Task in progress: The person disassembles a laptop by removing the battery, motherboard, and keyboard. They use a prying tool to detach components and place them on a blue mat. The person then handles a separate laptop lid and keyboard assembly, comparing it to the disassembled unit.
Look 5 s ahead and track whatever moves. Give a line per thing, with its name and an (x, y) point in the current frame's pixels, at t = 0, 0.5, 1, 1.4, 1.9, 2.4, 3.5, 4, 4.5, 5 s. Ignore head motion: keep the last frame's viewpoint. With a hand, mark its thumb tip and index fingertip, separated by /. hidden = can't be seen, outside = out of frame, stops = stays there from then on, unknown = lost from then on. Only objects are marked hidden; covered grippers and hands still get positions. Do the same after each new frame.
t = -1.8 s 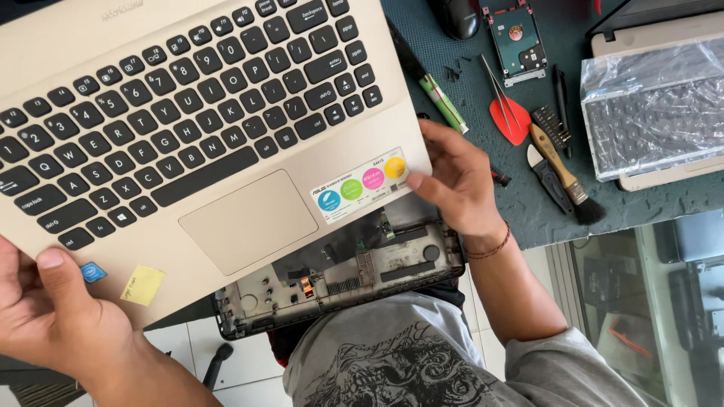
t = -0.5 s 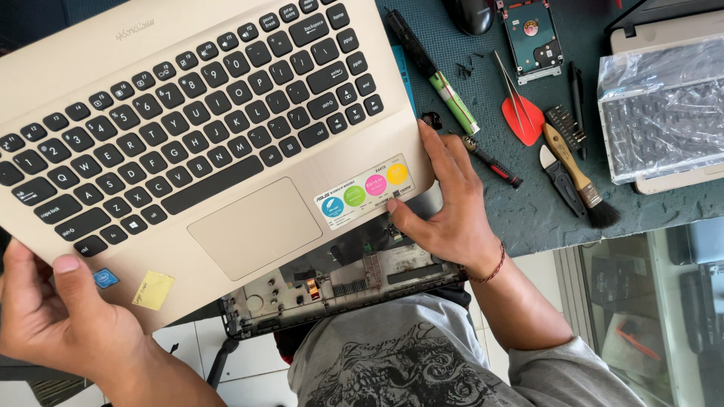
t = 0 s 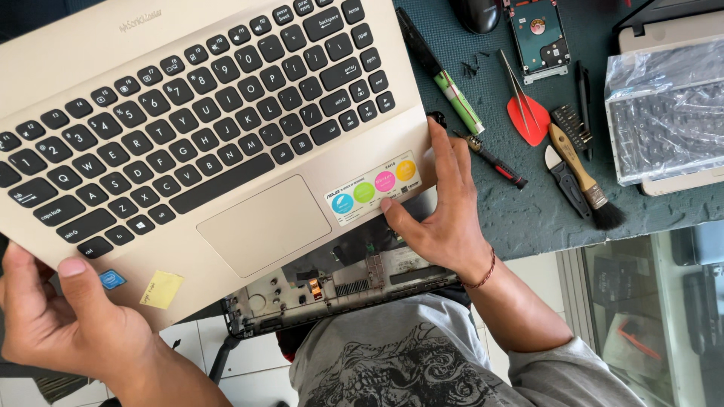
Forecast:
gold laptop keyboard top case: (201, 138) (204, 137) (199, 139) (201, 141) (204, 145) (202, 143) (206, 150) (196, 154) (209, 157) (210, 159)
left hand: (70, 264)/(49, 233) (67, 271)/(47, 233) (74, 258)/(59, 230) (81, 252)/(44, 227) (85, 251)/(47, 225) (80, 255)/(38, 227) (95, 263)/(38, 241) (91, 258)/(38, 240) (96, 249)/(61, 228) (98, 252)/(63, 229)
right hand: (389, 206)/(436, 130) (390, 203)/(436, 129) (388, 211)/(434, 134) (386, 214)/(433, 136) (385, 221)/(433, 141) (385, 220)/(434, 142) (399, 209)/(443, 138) (391, 218)/(437, 141) (387, 227)/(429, 147) (388, 227)/(429, 147)

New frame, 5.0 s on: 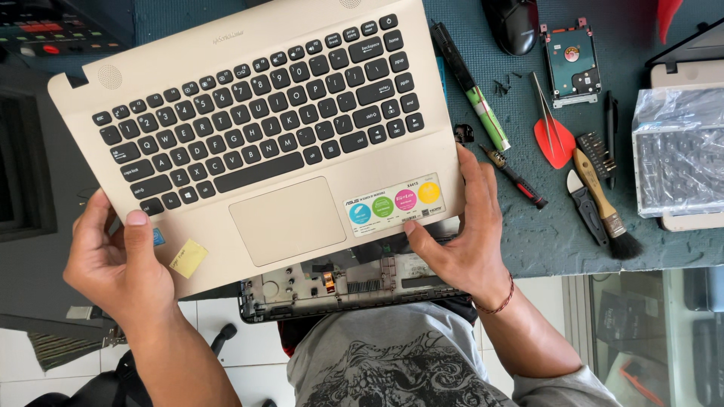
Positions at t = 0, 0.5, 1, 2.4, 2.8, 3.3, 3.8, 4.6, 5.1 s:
gold laptop keyboard top case: (253, 145) (239, 148) (236, 146) (223, 168) (230, 158) (313, 86) (199, 302) (229, 252) (301, 167)
left hand: (138, 220)/(108, 195) (125, 227)/(94, 203) (124, 228)/(90, 206) (118, 246)/(89, 227) (117, 242)/(81, 225) (150, 246)/(101, 225) (133, 384)/(122, 248) (95, 346)/(138, 284) (155, 336)/(104, 323)
right hand: (412, 229)/(461, 156) (405, 229)/(451, 154) (402, 226)/(451, 153) (413, 224)/(435, 165) (411, 230)/(411, 180) (479, 205)/(494, 141) (416, 368)/(398, 360) (368, 210)/(342, 192) (381, 160)/(378, 125)

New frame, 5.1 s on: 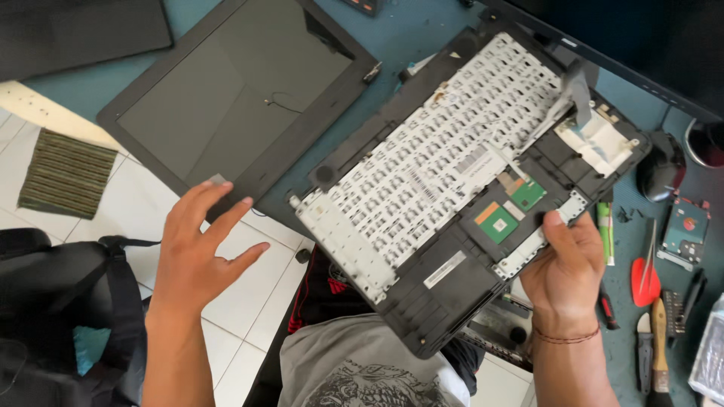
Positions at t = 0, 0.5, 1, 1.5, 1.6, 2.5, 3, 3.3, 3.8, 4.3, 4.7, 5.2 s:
gold laptop keyboard top case: (466, 187) (431, 197) (321, 140) (303, 139) (302, 135) (298, 146) (310, 169) (303, 156) (305, 175) (314, 165) stops
black laptop screen lid: (238, 96) (234, 79) (224, 71) (225, 77) (222, 73) (231, 59) (241, 87) (243, 70) (246, 91) (251, 90) (249, 101) (244, 96)
left hand: (269, 246)/(251, 212) (186, 196)/(169, 221) (177, 187)/(149, 192) (187, 185)/(164, 200) (176, 192)/(144, 201) (178, 197)/(152, 202) (210, 203)/(189, 219) (195, 194)/(169, 211) (219, 204)/(194, 220) (234, 212)/(216, 218) (249, 218)/(225, 221) (246, 237)/(231, 223)
right hand: (554, 222)/(558, 194) (505, 218)/(508, 193) (375, 144)/(381, 125) (348, 122)/(396, 116) (339, 126)/(397, 111) (327, 80)/(330, 96) (331, 115)/(335, 114) (330, 124)/(327, 105) (320, 146)/(330, 121) (316, 157)/(332, 121) (331, 164)/(341, 127) (462, 173)/(460, 152)

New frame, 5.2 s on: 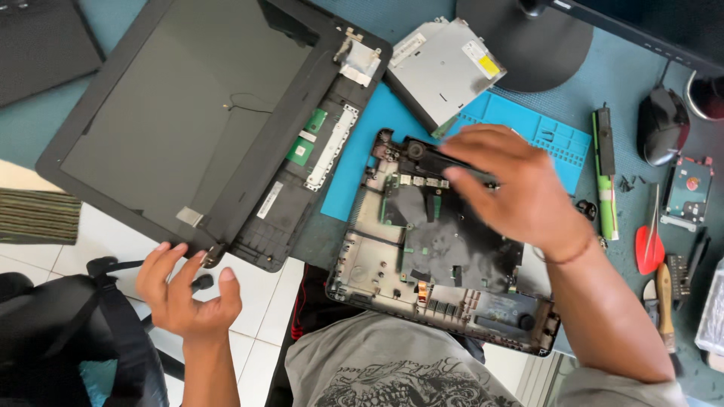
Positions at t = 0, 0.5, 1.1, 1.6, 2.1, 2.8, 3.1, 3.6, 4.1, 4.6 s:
black laptop screen lid: (192, 113) (192, 113) (192, 113) (192, 113) (192, 113) (186, 112) (178, 112) (170, 120) (43, 142) (19, 162)
silver optical drive with small green board: (445, 71) (445, 71) (445, 71) (445, 71) (445, 71) (439, 70) (442, 67) (450, 70) (335, 106) (233, 167)
left hand: (222, 278)/(202, 264) (321, 265)/(317, 264) (377, 252)/(365, 232) (376, 251)/(366, 233) (184, 277)/(178, 279) (149, 260)/(127, 253) (145, 257)/(132, 259) (133, 262)/(122, 255) (52, 314)/(48, 280) (36, 320)/(30, 290)
right hand: (448, 180)/(443, 154) (566, 211)/(578, 203) (570, 261)/(575, 249) (567, 254)/(575, 248) (472, 217)/(473, 200) (451, 99)/(501, 80) (457, 90)/(471, 85) (472, 87)/(491, 80) (375, 133)/(375, 97) (257, 175)/(253, 148)

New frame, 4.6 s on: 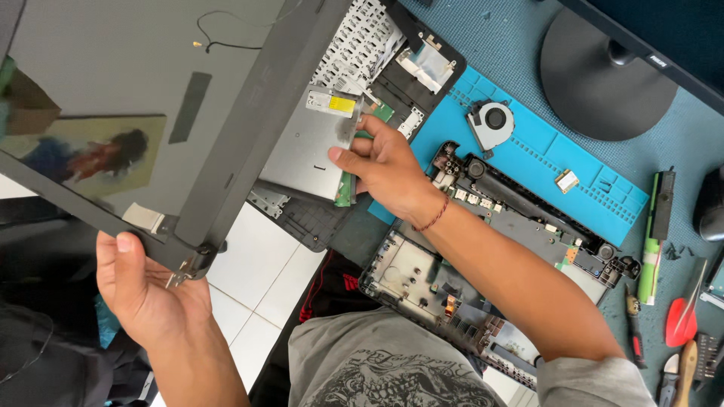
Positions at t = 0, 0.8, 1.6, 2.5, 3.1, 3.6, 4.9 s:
black laptop screen lid: (141, 96) (126, 94) (131, 97) (160, 86) (190, 84) (196, 88) (345, 139)
silver optical drive with small green board: (311, 145) (300, 156) (295, 150) (299, 152) (326, 170) stops
small laptop cooling fan: (491, 122) (491, 122) (491, 122) (491, 122) (491, 106) (452, 110) hidden
left hand: (128, 241)/(124, 212) (111, 238)/(114, 221) (115, 243)/(115, 207) (147, 237)/(134, 198) (175, 231)/(162, 195) (183, 235)/(169, 202) (253, 258)/(252, 228)
right hand: (334, 158)/(333, 132) (318, 194)/(319, 186) (321, 187)/(313, 181) (317, 169)/(318, 167) (456, 122)/(478, 88) (441, 136)/(475, 78) (588, 150)/(550, 128)

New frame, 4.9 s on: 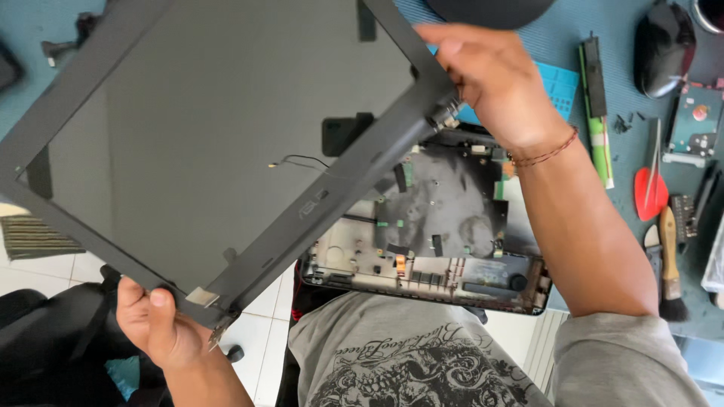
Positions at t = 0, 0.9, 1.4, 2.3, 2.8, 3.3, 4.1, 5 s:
black laptop screen lid: (226, 136) (86, 155) (126, 140) (128, 130) (150, 130) stops
motherboard covered in black film: (439, 206) (439, 206) (439, 206) (439, 206) (439, 206) (439, 206) (435, 197) (472, 181)
left hand: (160, 299)/(152, 268) (96, 330)/(83, 338) (125, 300)/(117, 305) (77, 305)/(78, 306) (366, 307)/(354, 295) (364, 232)/(353, 211) (408, 247)/(393, 222) (419, 215)/(409, 197)
right hand: (448, 55)/(412, 44) (203, 66)/(184, 25) (223, 51)/(206, 29) (429, 128)/(430, 126) (527, 223)/(528, 222) (563, 234)/(578, 228) (505, 225)/(509, 214) (540, 225)/(540, 214)

